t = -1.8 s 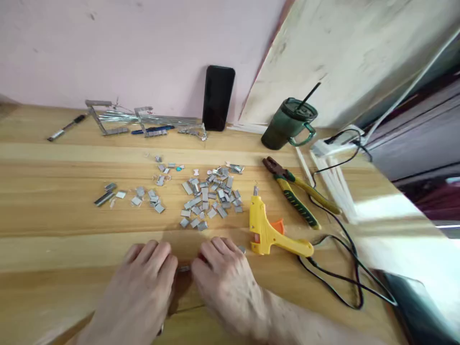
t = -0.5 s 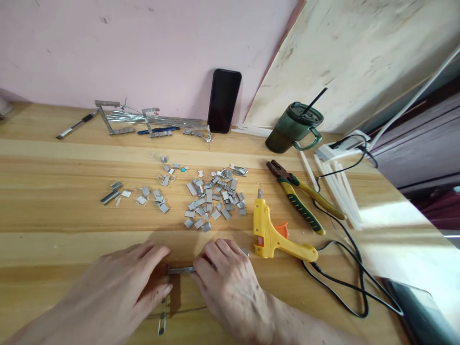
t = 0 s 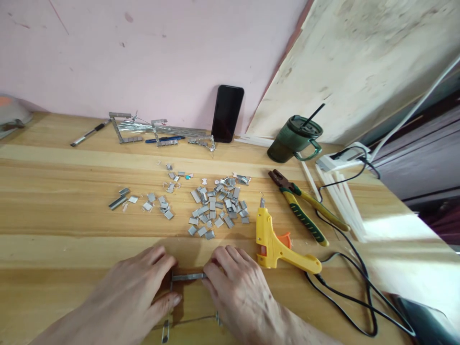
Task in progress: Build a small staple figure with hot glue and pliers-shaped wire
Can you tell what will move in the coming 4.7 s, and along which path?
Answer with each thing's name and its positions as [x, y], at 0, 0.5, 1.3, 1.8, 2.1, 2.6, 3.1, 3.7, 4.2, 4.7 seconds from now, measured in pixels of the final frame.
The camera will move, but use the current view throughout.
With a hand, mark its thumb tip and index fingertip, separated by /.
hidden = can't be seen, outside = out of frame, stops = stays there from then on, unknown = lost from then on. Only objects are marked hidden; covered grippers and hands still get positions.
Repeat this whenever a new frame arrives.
U-shaped staple frame: [185, 278] [186, 280] [179, 246] [136, 159] [143, 155] [131, 154] [111, 141] [135, 158] [131, 155] [130, 155]
left hand: [169, 287]/[172, 281] [168, 298]/[180, 275] [158, 259]/[157, 265] [135, 159]/[135, 158] [141, 156]/[139, 151] [128, 153]/[125, 149] [121, 153]/[124, 150] [131, 157]/[129, 152] [128, 156]/[125, 150] unknown
right hand: [210, 271]/[211, 280] [206, 279]/[197, 283] [172, 261]/[158, 210] [220, 220]/[218, 186] [216, 221]/[209, 191] [206, 226]/[199, 196] [195, 216]/[187, 201] [194, 220]/[186, 212] [191, 226]/[183, 220] [193, 227]/[185, 222]

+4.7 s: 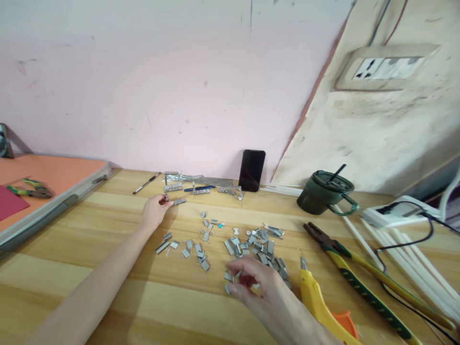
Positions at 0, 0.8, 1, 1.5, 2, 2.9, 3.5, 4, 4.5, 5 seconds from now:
L-shaped staple piece with wire: [235, 193] [235, 193] [235, 193] [231, 191] [236, 202] outside outside outside stops
flat wide staple strip: [225, 190] [225, 190] [225, 190] [225, 190] [225, 190] [225, 190] [225, 190] [225, 190] [225, 193] [230, 211]
right hand: [233, 284]/[224, 276] [242, 232]/[246, 243] [242, 198]/[245, 195] [229, 190]/[231, 187] [231, 198]/[232, 200] outside outside [227, 197]/[228, 192] [227, 197]/[228, 192] [238, 220]/[241, 219]

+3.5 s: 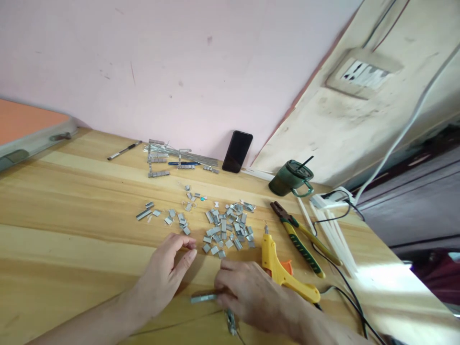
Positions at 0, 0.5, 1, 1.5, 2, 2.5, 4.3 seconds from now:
flat wide staple strip: [210, 169] [210, 169] [209, 170] [214, 186] [222, 283] [219, 316] outside
left hand: [194, 247]/[197, 246] [196, 247]/[198, 253] [196, 247]/[199, 253] [192, 242]/[194, 241] [210, 282]/[210, 267] [206, 314]/[206, 299] unknown
right hand: [221, 293]/[218, 291] [211, 174]/[213, 170] [211, 174]/[212, 170] [221, 194]/[223, 193] [237, 286]/[231, 290] [235, 318]/[220, 310] outside

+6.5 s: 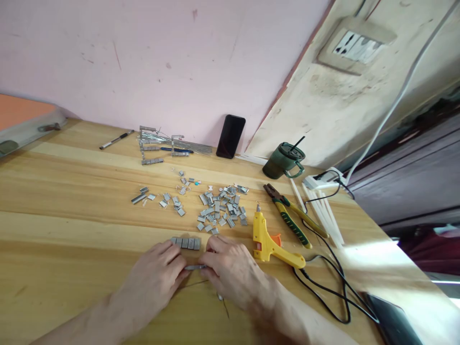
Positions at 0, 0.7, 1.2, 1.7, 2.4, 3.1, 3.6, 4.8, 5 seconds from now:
L-shaped staple piece with wire: [195, 267] [193, 304] [186, 308] [187, 299] [195, 293] [178, 254] [166, 238] [169, 231] [151, 216]
left hand: [186, 264]/[181, 274] [186, 289]/[195, 294] [179, 293]/[183, 306] [177, 270]/[178, 281] [172, 290]/[180, 300] [179, 262]/[176, 262] [172, 248]/[167, 246] [163, 246]/[162, 242] [153, 229]/[149, 221]
right hand: [203, 269]/[205, 270] [198, 286]/[188, 291] [197, 294]/[186, 297] [191, 279]/[187, 288] [209, 256]/[204, 262] [199, 263]/[187, 247] [193, 240]/[197, 228] [185, 256]/[184, 255] [251, 245]/[240, 227]

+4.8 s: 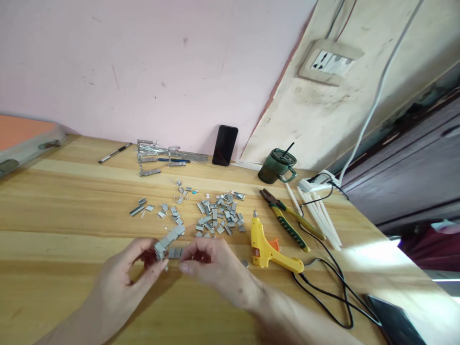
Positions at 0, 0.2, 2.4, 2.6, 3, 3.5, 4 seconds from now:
L-shaped staple piece with wire: [167, 242] [150, 228] [137, 205] [128, 201] [96, 192] [162, 234] [160, 228]
yellow hot glue gun: [267, 250] [267, 250] hidden hidden hidden [221, 276] [221, 276]
left hand: [162, 258]/[161, 254] [152, 241]/[148, 233] [135, 216]/[139, 207] [127, 213]/[131, 206] [102, 202]/[103, 194] [157, 239]/[162, 235] [160, 236]/[163, 236]
right hand: [184, 266]/[183, 265] [249, 252]/[238, 234] unknown

